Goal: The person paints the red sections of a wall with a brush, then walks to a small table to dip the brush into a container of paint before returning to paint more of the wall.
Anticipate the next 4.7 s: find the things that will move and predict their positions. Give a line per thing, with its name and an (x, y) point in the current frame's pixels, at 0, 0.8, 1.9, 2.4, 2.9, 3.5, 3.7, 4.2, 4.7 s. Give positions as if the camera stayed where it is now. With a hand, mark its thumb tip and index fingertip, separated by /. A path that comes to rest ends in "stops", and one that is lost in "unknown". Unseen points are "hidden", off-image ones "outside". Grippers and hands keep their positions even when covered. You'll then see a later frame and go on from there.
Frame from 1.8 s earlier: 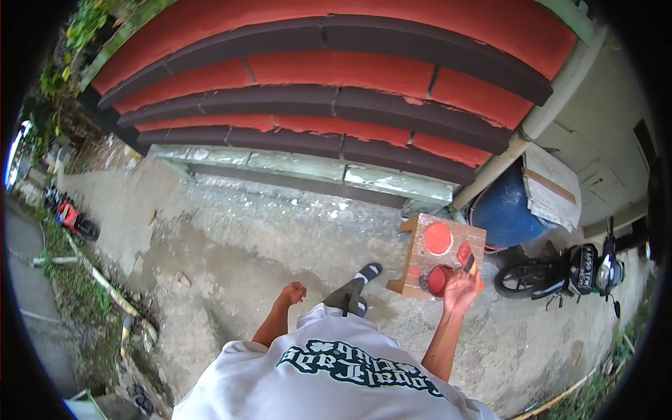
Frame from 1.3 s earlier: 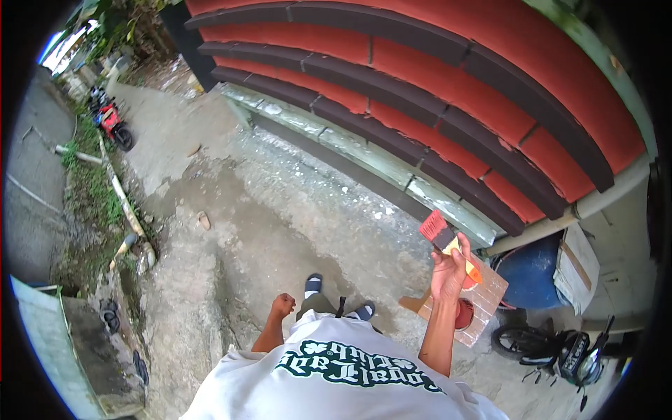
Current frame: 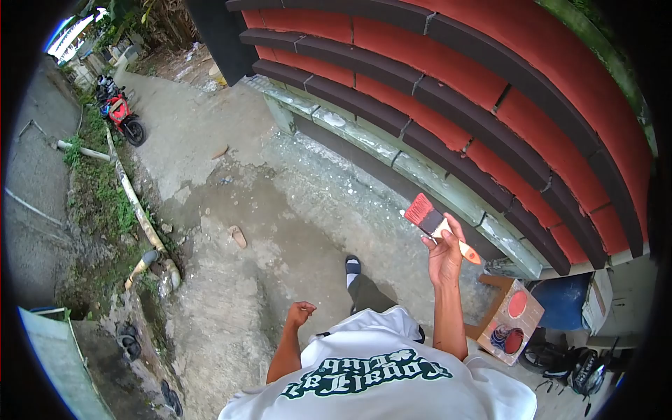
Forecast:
paintbrush with orange-tipped wooden handle: (442, 229) (402, 154) (426, 149) (435, 125) (412, 115) (420, 120) (450, 144) (422, 128) (419, 130)
left hand: (313, 309)/(314, 309) (308, 206)/(306, 210) (397, 114)/(387, 115) stops
right hand: (445, 231)/(445, 212) (401, 153)/(408, 145) (424, 146)/(433, 146) (434, 122)/(439, 120) (414, 113)/(419, 110) (418, 115)/(422, 113) (451, 138)/(453, 135) (421, 129)/(421, 125) (416, 130)/(415, 128)

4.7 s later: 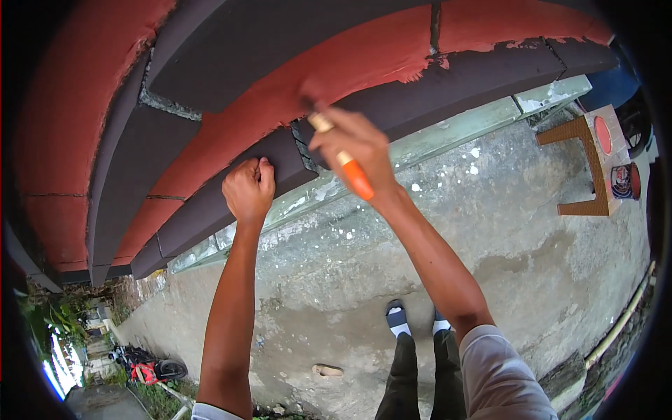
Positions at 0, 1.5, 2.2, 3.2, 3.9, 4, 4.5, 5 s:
paintbrush with orange-tipped wooden handle: (330, 134) (275, 163) (259, 144) (373, 105) (429, 79) (433, 83) (414, 94) (293, 166)
right hand: (324, 144)/(317, 142) (278, 177)/(269, 172) (250, 154)/(243, 148) (361, 108)/(356, 106) (420, 80)/(412, 76) (422, 88)/(416, 84) (403, 95)/(396, 93) (296, 175)/(290, 169)

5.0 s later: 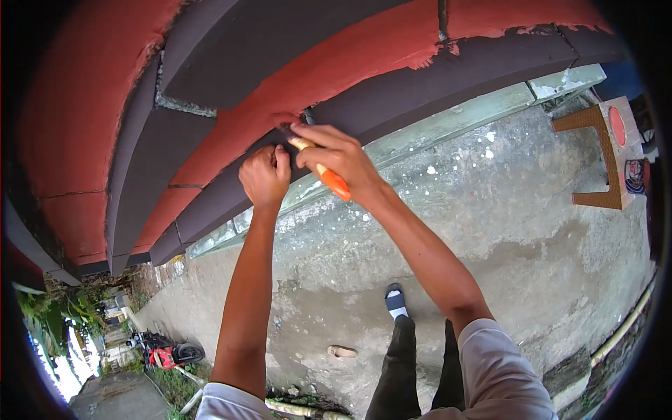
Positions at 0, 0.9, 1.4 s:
paintbrush with orange-tipped wooden handle: (308, 152) (415, 91) (289, 153)
right hand: (310, 161)/(305, 156) (404, 90)/(393, 87) (287, 165)/(281, 161)

